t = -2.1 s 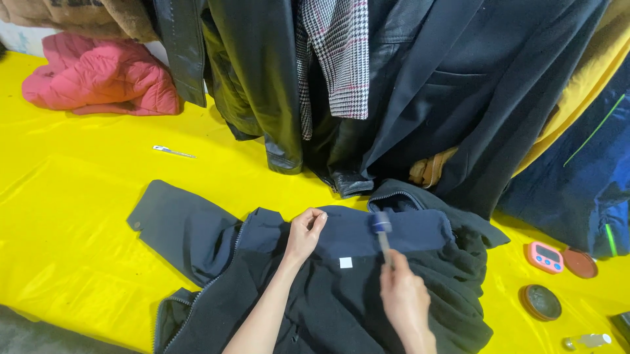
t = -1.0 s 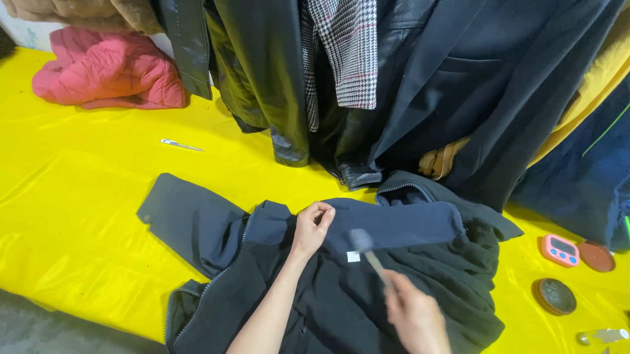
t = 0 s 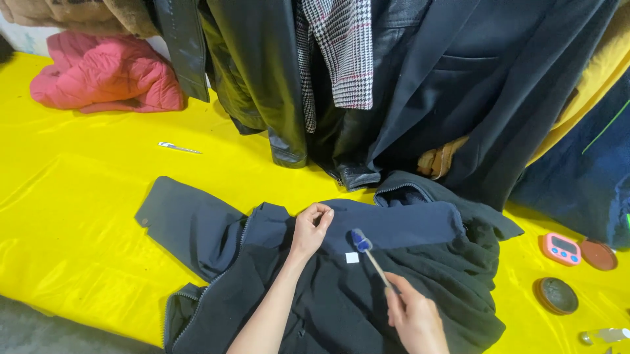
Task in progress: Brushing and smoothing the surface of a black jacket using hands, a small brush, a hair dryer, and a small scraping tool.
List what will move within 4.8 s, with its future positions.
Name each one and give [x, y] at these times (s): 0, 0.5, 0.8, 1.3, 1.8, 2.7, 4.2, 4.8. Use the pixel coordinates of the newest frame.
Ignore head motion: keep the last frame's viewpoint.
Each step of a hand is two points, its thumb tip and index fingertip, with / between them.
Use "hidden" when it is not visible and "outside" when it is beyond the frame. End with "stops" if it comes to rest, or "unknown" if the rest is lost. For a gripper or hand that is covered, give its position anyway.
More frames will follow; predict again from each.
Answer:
small blue-headed brush with wooden handle: [369, 253] [354, 248] [359, 233] [349, 254] [384, 248] [397, 273] [367, 248] [371, 247]
left hand: [333, 213]/[333, 211] [332, 213]/[332, 211] [332, 213]/[333, 213] [333, 213]/[334, 212] [334, 213]/[334, 211] [387, 261]/[399, 251] [362, 232]/[379, 238] [364, 248]/[376, 251]
right hand: [396, 293]/[388, 278] [377, 282]/[370, 271] [377, 270]/[375, 256] [378, 290]/[371, 276] [405, 291]/[402, 278] [401, 306]/[401, 293] [368, 283]/[360, 272] [371, 279]/[358, 279]

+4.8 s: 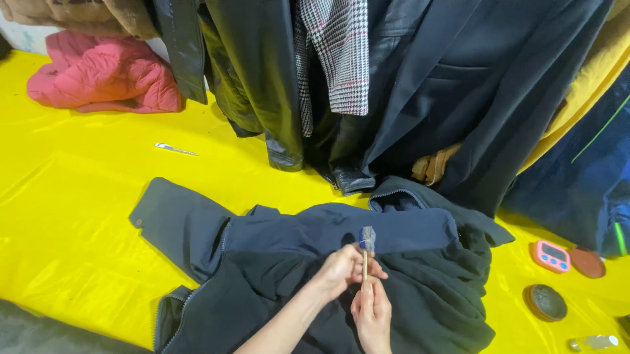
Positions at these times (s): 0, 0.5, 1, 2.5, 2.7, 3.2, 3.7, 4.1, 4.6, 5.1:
small blue-headed brush with wooden handle: [366, 250] [344, 264] [349, 266] [547, 306] [540, 302] [551, 299] [335, 249] [340, 241] [377, 253] [369, 242]
left hand: [360, 250]/[370, 254] [352, 229]/[359, 224] [352, 234]/[365, 234] [337, 232]/[329, 216] [338, 231]/[330, 216] [330, 221]/[329, 216] [313, 215]/[322, 210] stops
right hand: [366, 281]/[353, 281] [346, 287]/[339, 288] [354, 285]/[343, 293] [557, 332]/[557, 325] [550, 327]/[550, 320] [554, 324]/[555, 318] [357, 268]/[354, 261] [353, 267]/[355, 258] [377, 283]/[381, 269] [370, 268]/[374, 256]

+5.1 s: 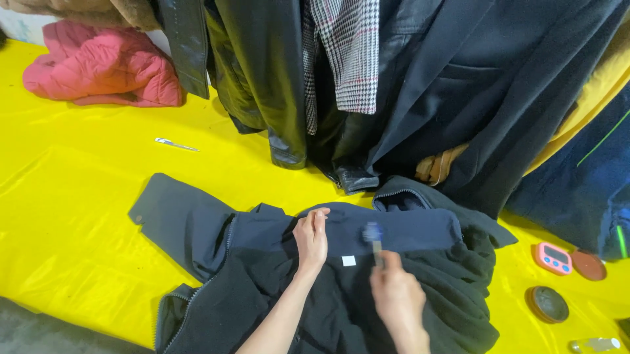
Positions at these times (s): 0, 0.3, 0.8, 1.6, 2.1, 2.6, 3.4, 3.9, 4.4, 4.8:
small blue-headed brush with wooden handle: [375, 242] [376, 232] [375, 238] [382, 251] [341, 238] [367, 232] [377, 255] [378, 250] [335, 237] [347, 243]
right hand: [375, 269]/[379, 257] [374, 256]/[379, 244] [377, 266]/[378, 254] [383, 281]/[386, 268] [353, 264]/[353, 251] [368, 257]/[371, 244] [380, 283]/[382, 269] [377, 281]/[380, 267] [343, 262]/[346, 248] [356, 270]/[355, 257]

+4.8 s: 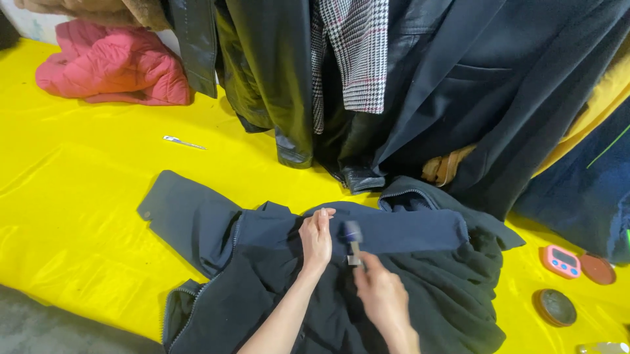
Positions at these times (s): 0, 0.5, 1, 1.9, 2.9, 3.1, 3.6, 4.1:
small blue-headed brush with wooden handle: [353, 243] [571, 313] [557, 325] stops
small clear spray bottle with white cap: [610, 349] [610, 349] [624, 353] [562, 281] [374, 244] [384, 241] [349, 247] [576, 294]
right hand: [361, 271]/[361, 258] [555, 329]/[558, 325] [601, 346]/[622, 345] [533, 266]/[552, 255] [373, 238]/[378, 227] [380, 239]/[385, 229] [349, 245]/[353, 227] [553, 286]/[566, 286]

